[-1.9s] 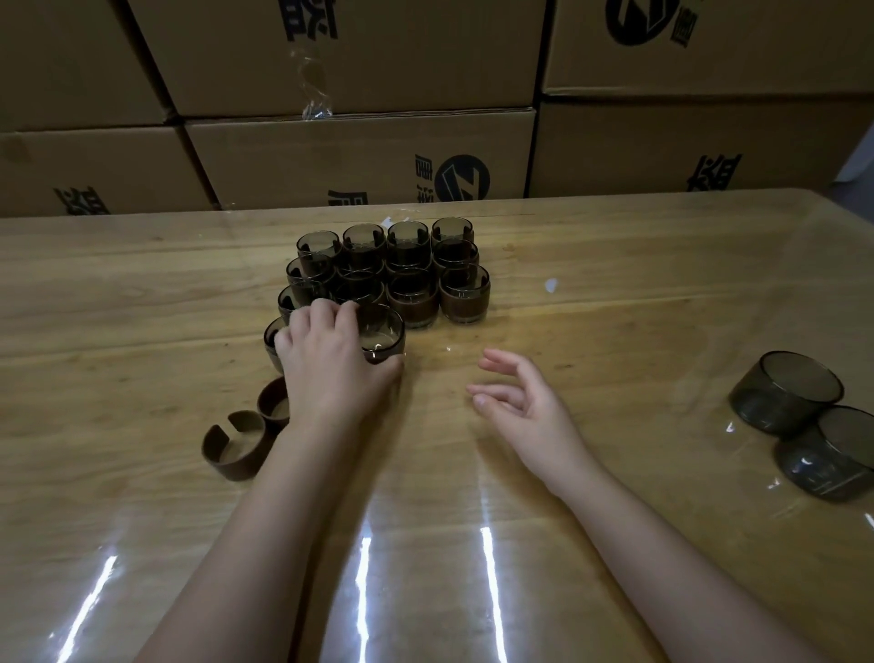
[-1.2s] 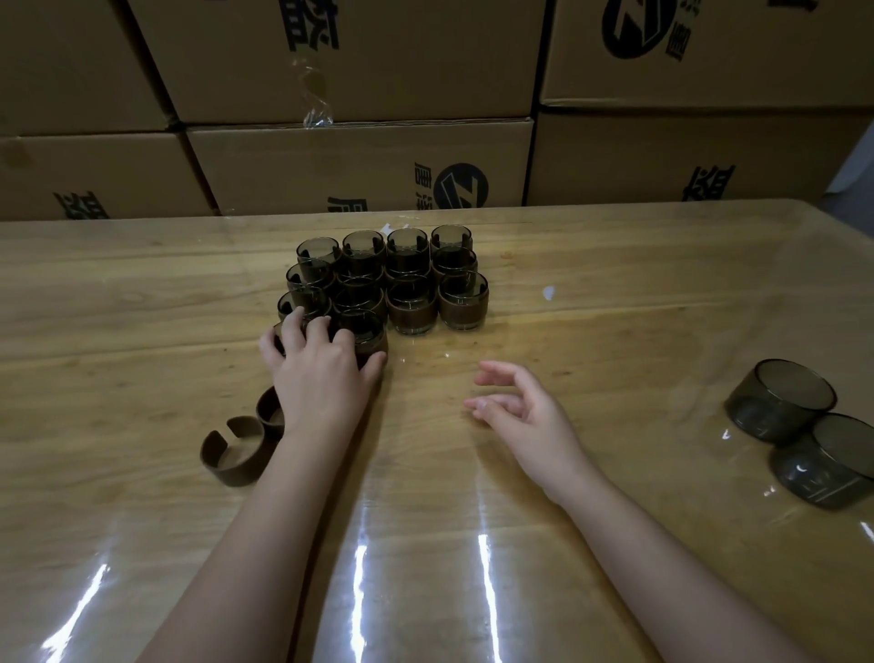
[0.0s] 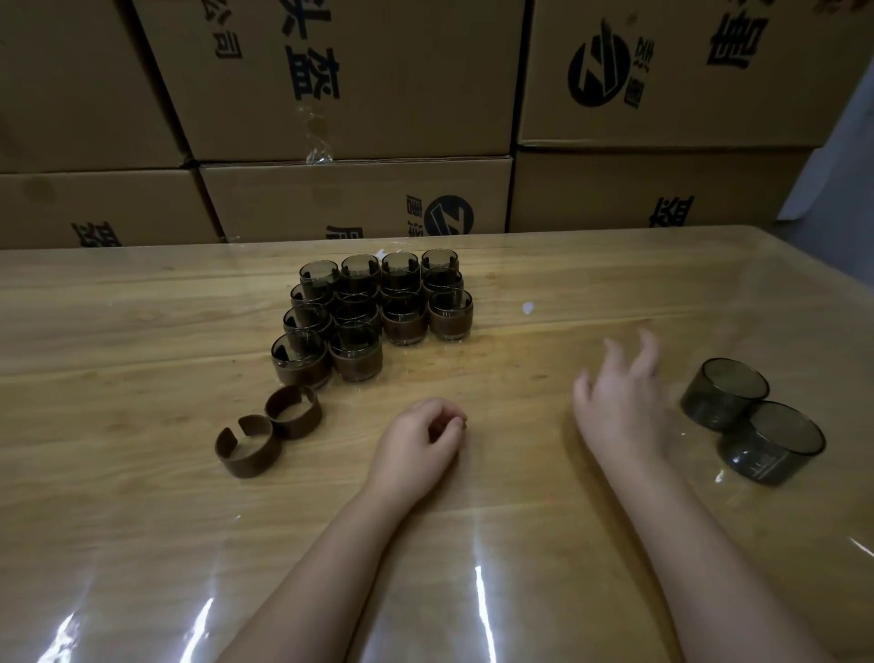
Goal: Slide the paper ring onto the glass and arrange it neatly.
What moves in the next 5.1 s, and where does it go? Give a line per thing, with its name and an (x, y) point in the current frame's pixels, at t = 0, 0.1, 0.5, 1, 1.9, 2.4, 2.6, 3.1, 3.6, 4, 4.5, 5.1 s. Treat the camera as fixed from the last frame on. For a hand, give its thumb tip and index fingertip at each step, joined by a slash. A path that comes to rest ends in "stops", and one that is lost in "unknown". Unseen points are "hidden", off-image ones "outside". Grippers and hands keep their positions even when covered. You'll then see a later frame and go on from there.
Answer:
smoked glass cup: (724, 394) (724, 394) (733, 388) (564, 352) (431, 370) (431, 367) (443, 375) (429, 369) (429, 364) (458, 385) (418, 359) (457, 388)
left hand: (459, 419)/(467, 423) (460, 418)/(467, 420) (458, 417)/(465, 419) (455, 410)/(454, 384) (394, 358)/(437, 374) (425, 379)/(411, 360) (450, 402)/(429, 354) (415, 374)/(422, 357) (434, 385)/(409, 349) (461, 410)/(444, 358) (419, 372)/(400, 344) (456, 410)/(444, 357)
right hand: (584, 374)/(608, 346) (618, 378)/(657, 352) (646, 382)/(684, 386) (543, 372)/(542, 366) (456, 414)/(457, 354) (461, 411)/(461, 355) (466, 408)/(465, 352) (461, 395)/(456, 354) (460, 400)/(458, 356) (469, 389)/(467, 347) (456, 397)/(453, 358) (463, 395)/(465, 350)

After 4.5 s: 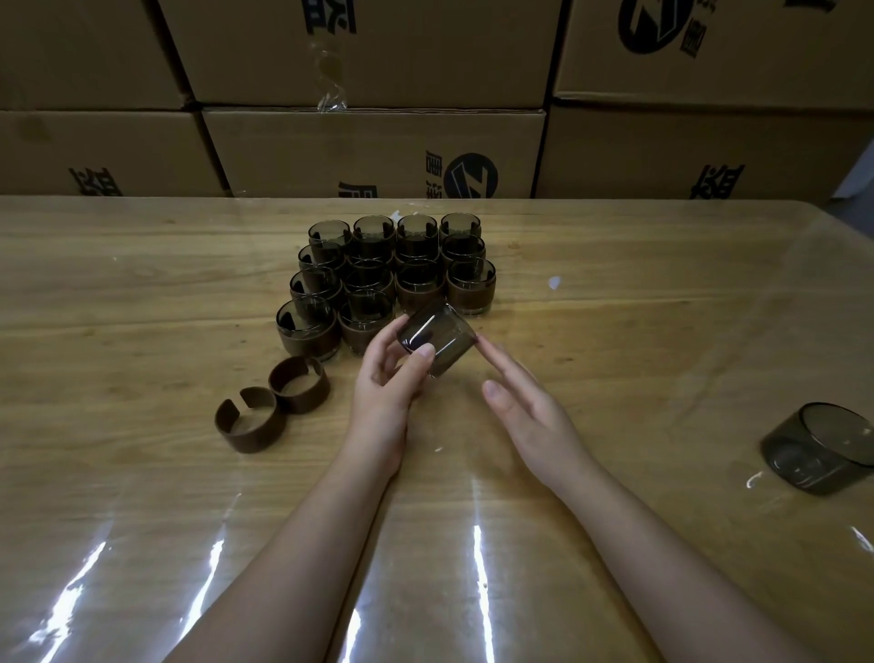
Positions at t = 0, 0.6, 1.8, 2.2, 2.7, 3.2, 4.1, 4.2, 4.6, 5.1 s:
smoked glass cup: (437, 336) (480, 371) (457, 368) (490, 346) (453, 371) (445, 380) (475, 385) (472, 386) (468, 385) (466, 378)
left hand: (437, 350)/(417, 318) (476, 394)/(465, 335) (452, 365)/(446, 325) (468, 370)/(462, 326) (455, 368)/(449, 325) (452, 360)/(455, 344) (457, 357)/(476, 350) (460, 359)/(473, 346) (462, 363)/(471, 342) (452, 335)/(501, 374)
right hand: (478, 381)/(476, 337) (486, 379)/(489, 328) (457, 407)/(481, 345) (487, 374)/(520, 333) (451, 410)/(471, 347) (454, 387)/(455, 362) (462, 386)/(475, 348) (474, 376)/(471, 353) (488, 357)/(466, 361) (456, 380)/(468, 314)

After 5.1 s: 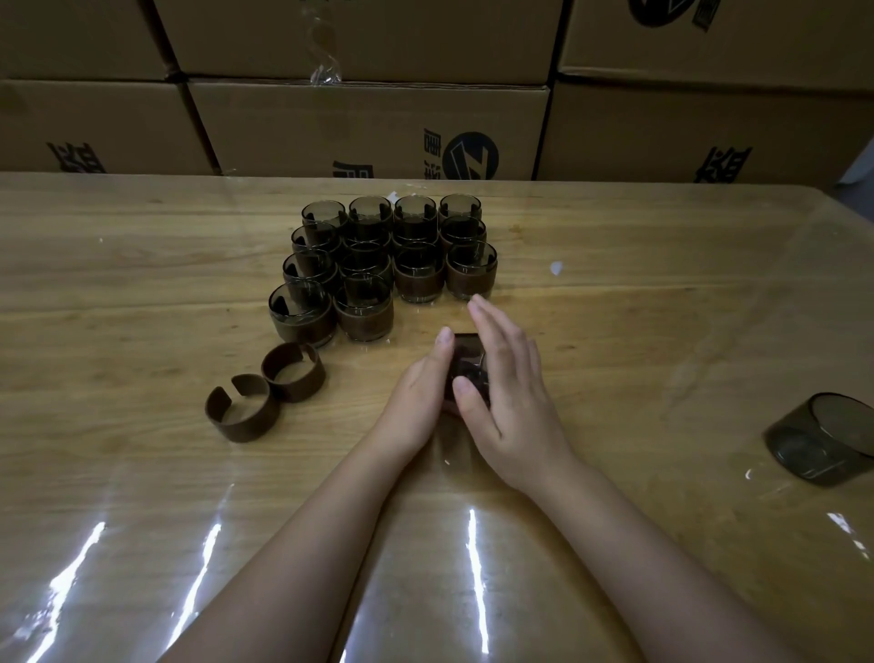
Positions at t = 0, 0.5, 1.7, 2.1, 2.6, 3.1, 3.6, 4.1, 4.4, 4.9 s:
smoked glass cup: (467, 366) (423, 337) hidden hidden (436, 336) (449, 346) (457, 353) (469, 363) (474, 364) (485, 362)
brown paper ring: (292, 372) (292, 372) (292, 372) (377, 349) (494, 317) (491, 359) (492, 353) (482, 363) stops
left hand: (453, 322)/(504, 362) (381, 313)/(446, 323) unknown
right hand: (457, 368)/(470, 300) (432, 394)/(430, 324) (347, 365)/(325, 347) unknown

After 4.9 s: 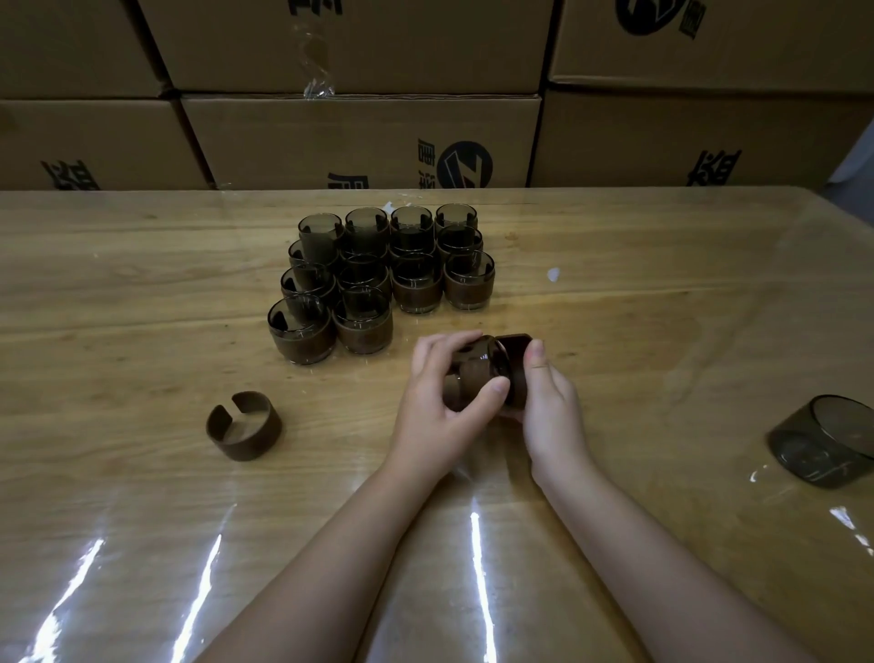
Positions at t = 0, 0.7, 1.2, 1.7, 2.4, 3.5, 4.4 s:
smoked glass cup: (486, 373) (473, 367) (458, 363) (467, 364) (451, 351) (484, 358) (471, 354)
brown paper ring: (486, 373) (471, 368) (459, 370) (467, 373) (451, 359) (484, 362) (471, 357)
left hand: (500, 379)/(484, 332) (470, 364)/(452, 317) (431, 334)/(480, 336) (442, 339)/(470, 338) (419, 330)/(463, 324) (496, 402)/(467, 319) (462, 360)/(460, 324)
right hand: (533, 337)/(486, 352) (507, 342)/(472, 351) (494, 344)/(461, 350) (500, 356)/(473, 345) (480, 361)/(472, 332) (488, 365)/(491, 319) (483, 371)/(486, 317)

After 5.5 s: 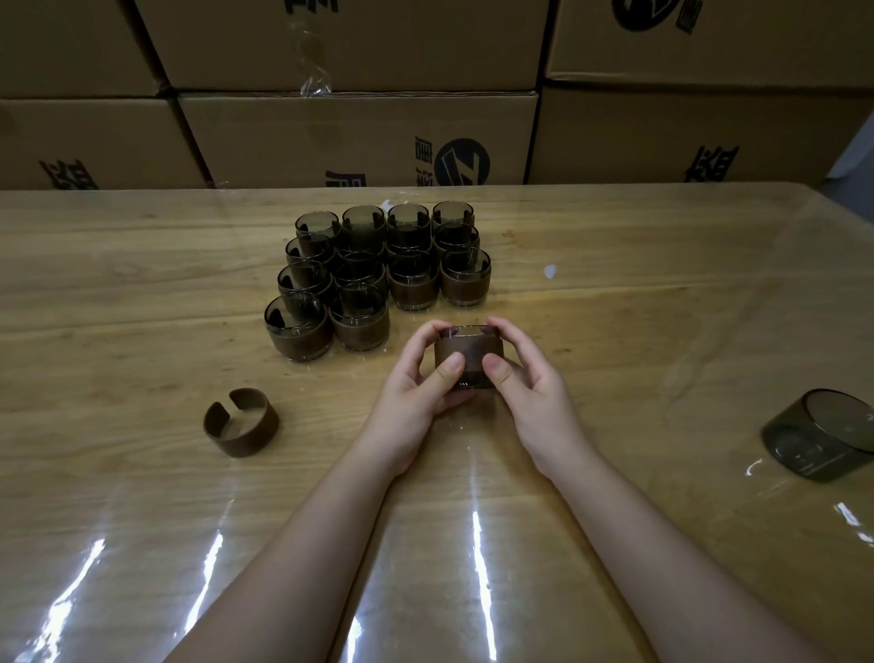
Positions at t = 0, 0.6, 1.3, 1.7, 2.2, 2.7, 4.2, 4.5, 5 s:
smoked glass cup: (468, 355) (474, 339) (462, 342) (442, 348) (421, 310) (403, 312) (411, 315) stops
brown paper ring: (468, 357) (474, 339) (462, 345) (433, 352) (413, 315) (398, 319) (407, 329) stops
smoked glass cup: (819, 433) (819, 433) (819, 433) (819, 433) (819, 433) (819, 433) (851, 428) (643, 363) (455, 351)
left hand: (462, 361)/(457, 327) (469, 362)/(450, 316) (471, 366)/(443, 316) (457, 370)/(445, 316) (496, 397)/(475, 421) (495, 405)/(479, 433) (477, 389)/(471, 418) (471, 379)/(479, 386) (455, 358)/(453, 342)
right hand: (482, 359)/(485, 320) (477, 365)/(507, 314) (470, 372)/(494, 328) (463, 381)/(480, 334) (435, 329)/(457, 297) (410, 333)/(440, 289) (750, 407)/(769, 427) (616, 372)/(606, 385) (477, 386)/(477, 345)

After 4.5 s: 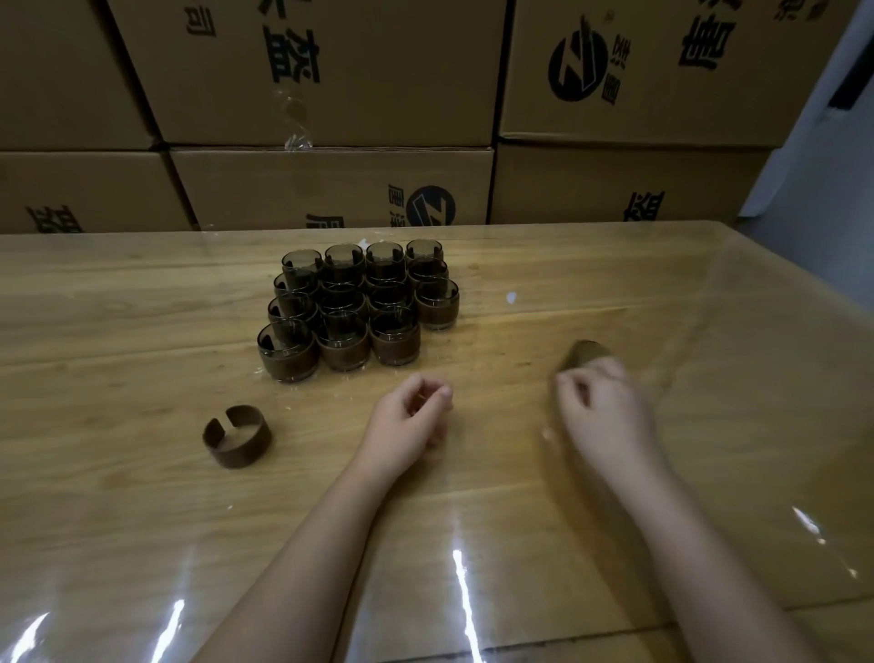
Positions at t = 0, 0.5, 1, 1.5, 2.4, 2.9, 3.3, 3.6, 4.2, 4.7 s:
smoked glass cup: (584, 365) (430, 360) (412, 359) (423, 358) (410, 346) (443, 373) (424, 361) (417, 354) (444, 376) (416, 375)
left hand: (446, 388)/(453, 393) (431, 370)/(429, 358) (374, 342)/(433, 354) (422, 365)/(416, 352) (396, 346)/(409, 350) (449, 387)/(435, 352) (413, 367)/(421, 348) (411, 363)/(407, 341) (447, 387)/(431, 354) (387, 353)/(424, 369)
right hand: (566, 375)/(560, 388) (450, 390)/(449, 356) (424, 400)/(441, 341) (439, 394)/(454, 337) (436, 394)/(445, 337) (454, 379)/(460, 331) (448, 379)/(445, 343) (450, 377)/(445, 343) (460, 371)/(455, 333) (444, 384)/(425, 369)

